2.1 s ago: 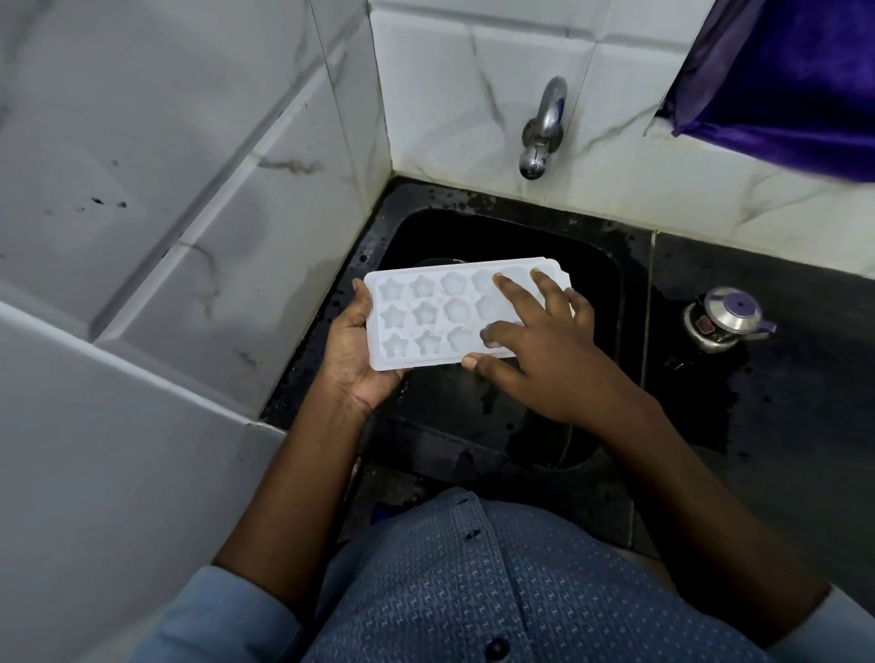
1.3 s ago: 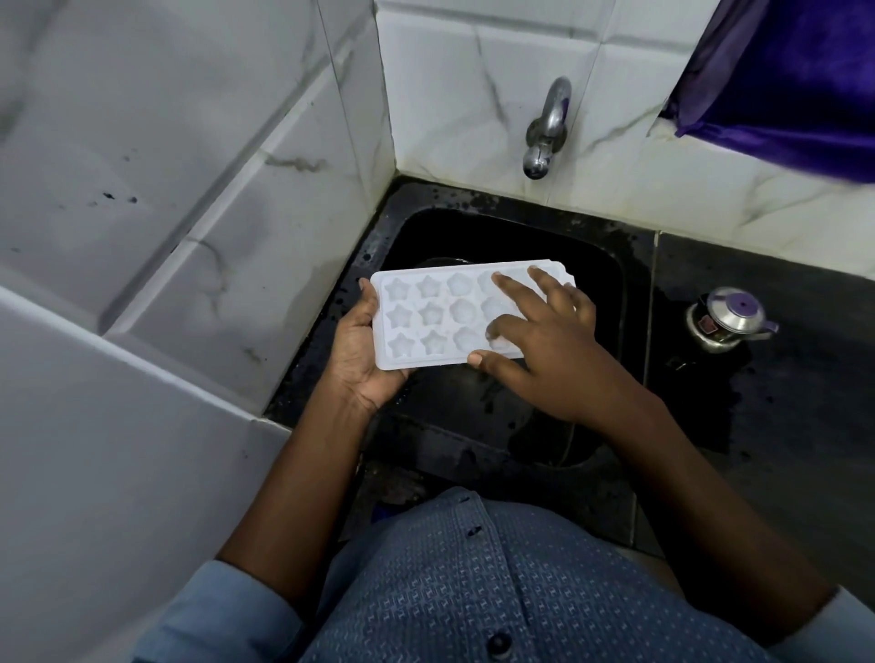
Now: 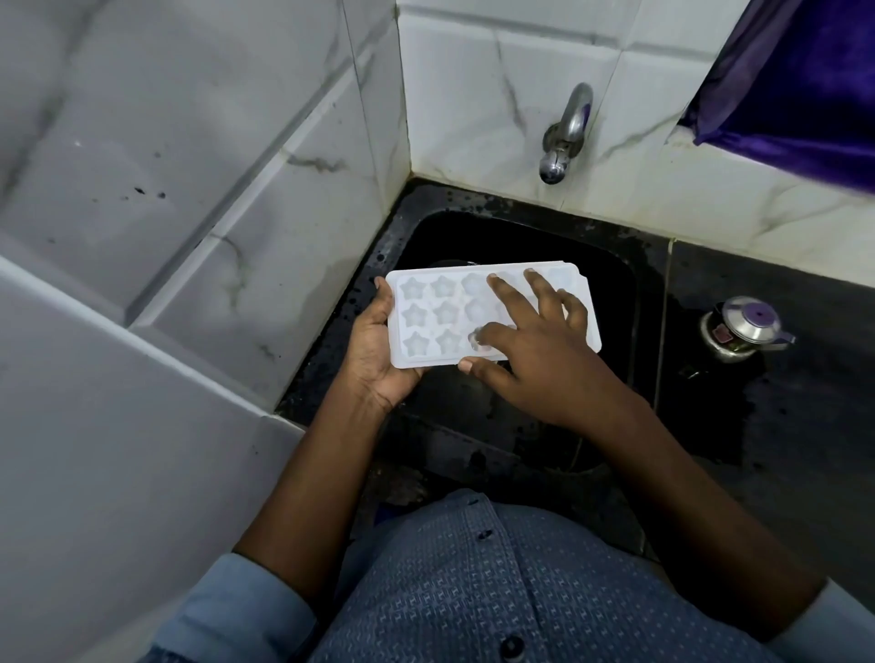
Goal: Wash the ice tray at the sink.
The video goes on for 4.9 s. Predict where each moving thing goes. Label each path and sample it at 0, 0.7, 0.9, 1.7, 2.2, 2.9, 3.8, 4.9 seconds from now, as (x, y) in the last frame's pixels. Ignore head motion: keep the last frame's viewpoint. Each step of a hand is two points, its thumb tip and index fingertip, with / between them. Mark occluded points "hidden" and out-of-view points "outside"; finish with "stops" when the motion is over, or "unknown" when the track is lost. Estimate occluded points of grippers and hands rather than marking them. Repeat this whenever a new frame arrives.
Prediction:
left hand: (386, 278)/(444, 288) (388, 279)/(448, 289) (387, 277)/(445, 286) (395, 276)/(449, 289) (401, 277)/(452, 291) (399, 277)/(451, 290) (399, 277)/(459, 290) (388, 261)/(438, 271)
right hand: (467, 361)/(475, 346) (464, 369)/(473, 352) (470, 360)/(476, 344) (449, 380)/(450, 345) (443, 379)/(448, 349) (442, 371)/(451, 346) (416, 376)/(413, 344) (563, 260)/(560, 273)

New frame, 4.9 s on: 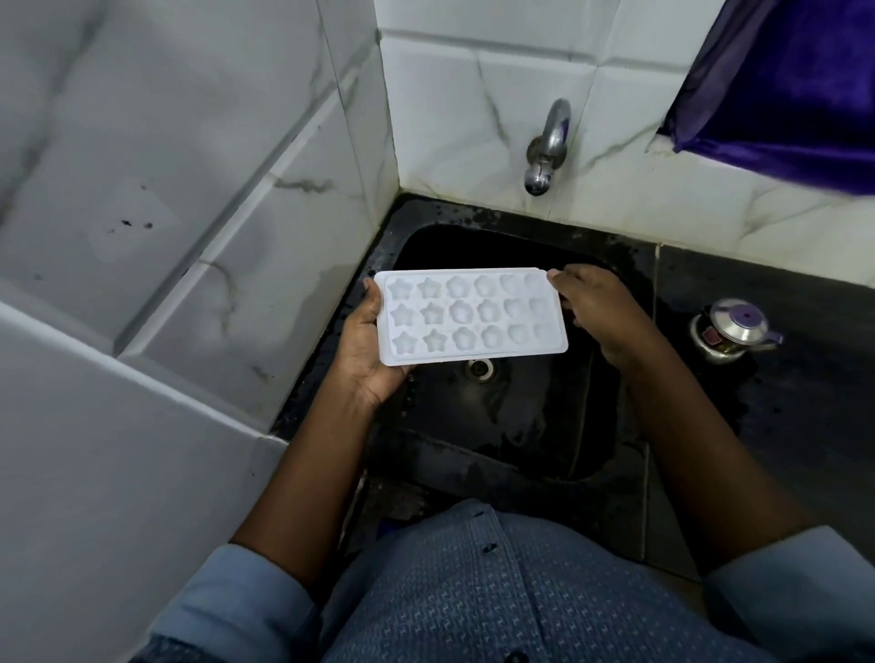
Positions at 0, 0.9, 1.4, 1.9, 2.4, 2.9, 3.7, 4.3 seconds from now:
white ice tray: (470, 316) (506, 280) (512, 249) (528, 220) (534, 214) (527, 230) (538, 211) (541, 239)
left hand: (377, 278)/(428, 286) (420, 247)/(445, 257) (417, 206)/(438, 219) (417, 186)/(439, 186) (396, 191)/(428, 179) (392, 216)/(423, 207) (381, 201)/(427, 191) (423, 244)/(444, 203)
right hand: (549, 271)/(548, 283) (581, 262)/(569, 253) (592, 269)/(593, 215) (606, 256)/(634, 188) (618, 256)/(655, 190) (608, 278)/(639, 212) (621, 269)/(650, 199) (624, 289)/(652, 209)

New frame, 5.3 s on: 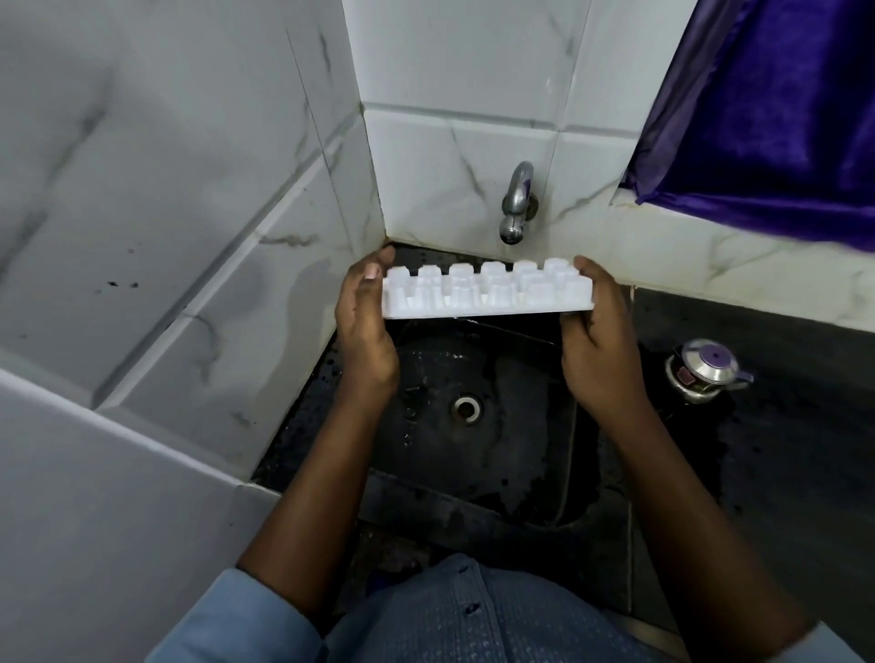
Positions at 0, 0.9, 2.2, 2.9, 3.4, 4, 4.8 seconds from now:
white ice tray: (487, 290) (466, 305) (517, 298) (493, 283) (452, 317) (520, 297) (466, 331)
left hand: (374, 271)/(397, 263) (388, 286)/(414, 292) (444, 269)/(469, 286) (424, 262)/(457, 271) (384, 293)/(419, 303) (449, 270)/(483, 288) (383, 303)/(432, 323)
right hand: (572, 310)/(575, 264) (536, 227)/(530, 248) (580, 265)/(571, 281) (556, 263)/(547, 263) (515, 296)/(501, 294) (584, 276)/(575, 275) (459, 319)/(492, 297)

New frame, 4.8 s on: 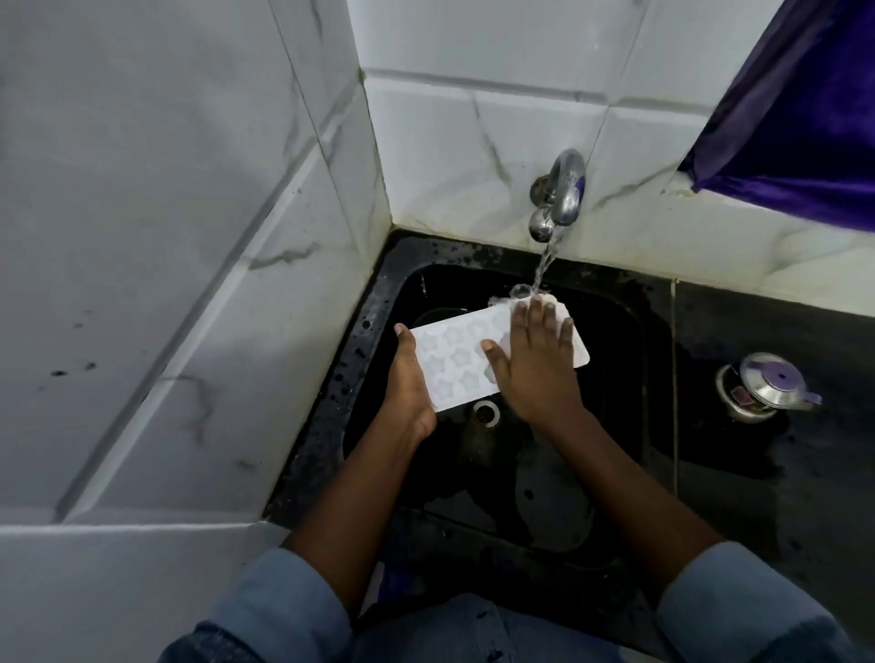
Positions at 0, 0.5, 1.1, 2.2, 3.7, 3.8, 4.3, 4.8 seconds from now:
white ice tray: (495, 351) (490, 370) (501, 366) (503, 345) (502, 336) (495, 339) (466, 376) (470, 380)
left hand: (399, 323)/(455, 340) (389, 348)/(452, 360) (399, 348)/(465, 366) (406, 326)/(469, 335) (408, 321)/(469, 329) (402, 330)/(461, 338) (365, 368)/(432, 368) (365, 373)/(431, 372)
right hand: (489, 342)/(523, 309) (458, 406)/(468, 340) (442, 448)/(439, 371) (473, 376)/(485, 315) (439, 380)/(458, 318) (424, 408)/(429, 345) (417, 447)/(425, 364) (455, 430)/(468, 348)

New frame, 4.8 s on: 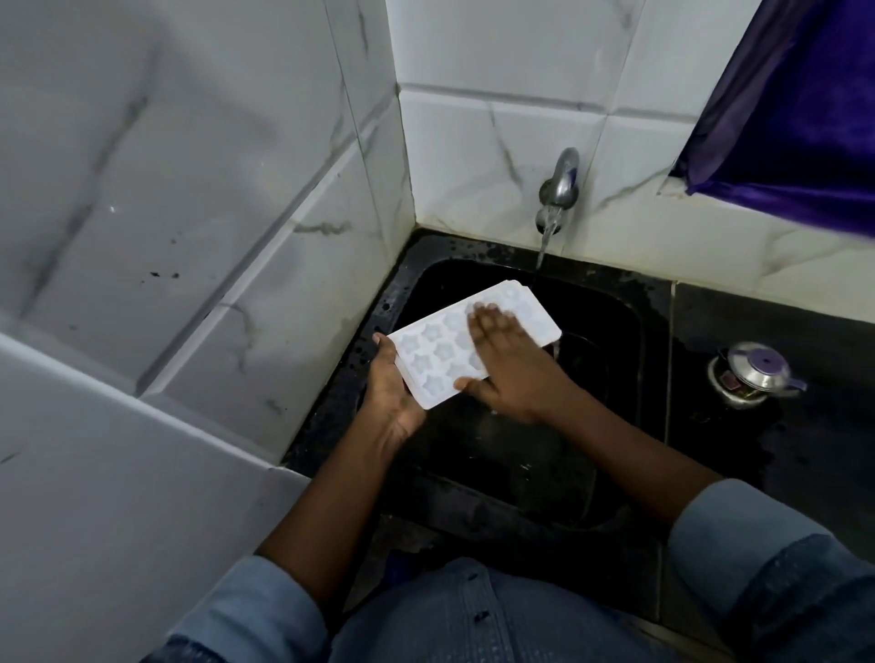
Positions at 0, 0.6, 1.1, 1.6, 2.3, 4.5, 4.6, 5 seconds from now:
white ice tray: (473, 343) (497, 340) (521, 337) (527, 344) (476, 317) (488, 223) (492, 225) (520, 258)
left hand: (381, 328)/(439, 336) (402, 325)/(461, 333) (428, 311)/(488, 329) (440, 307)/(492, 324) (463, 264)/(460, 288) (417, 233)/(427, 207) (422, 234)/(431, 206) (455, 251)/(463, 215)
right hand: (456, 378)/(472, 315) (464, 417)/(470, 343) (463, 410)/(469, 335) (471, 387)/(470, 322) (537, 337)/(546, 318) unknown

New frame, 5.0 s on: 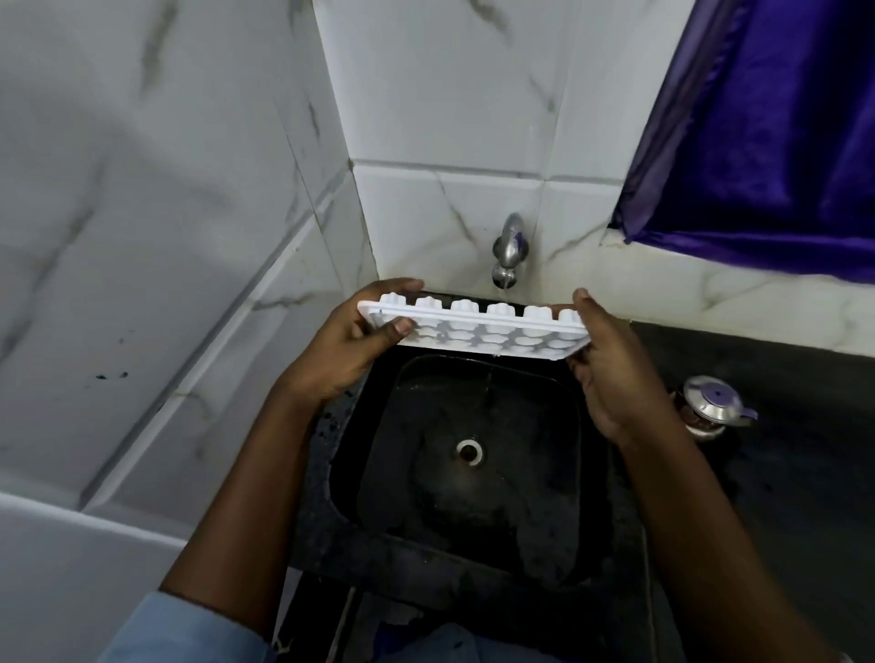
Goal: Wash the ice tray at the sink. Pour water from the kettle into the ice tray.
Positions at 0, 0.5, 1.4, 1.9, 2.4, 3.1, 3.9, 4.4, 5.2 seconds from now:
white ice tray: (476, 327) (494, 383) (486, 388) (489, 378) (497, 370) (499, 398) (600, 432) (593, 435) (634, 460)
left hand: (412, 324)/(418, 288) (375, 324)/(418, 330) (384, 334)/(414, 326) (382, 324)/(404, 311) (380, 327)/(411, 317) (361, 300)/(437, 336) (497, 348)/(543, 380) (494, 361)/(537, 394) (531, 388)/(575, 422)
right hand: (576, 296)/(535, 320) (587, 366)/(573, 322) (576, 377)/(572, 332) (573, 347)/(573, 312) (579, 353)/(576, 312) (609, 356)/(580, 366) (721, 395)/(686, 408) (793, 417)/(771, 445) (763, 393)/(753, 412)

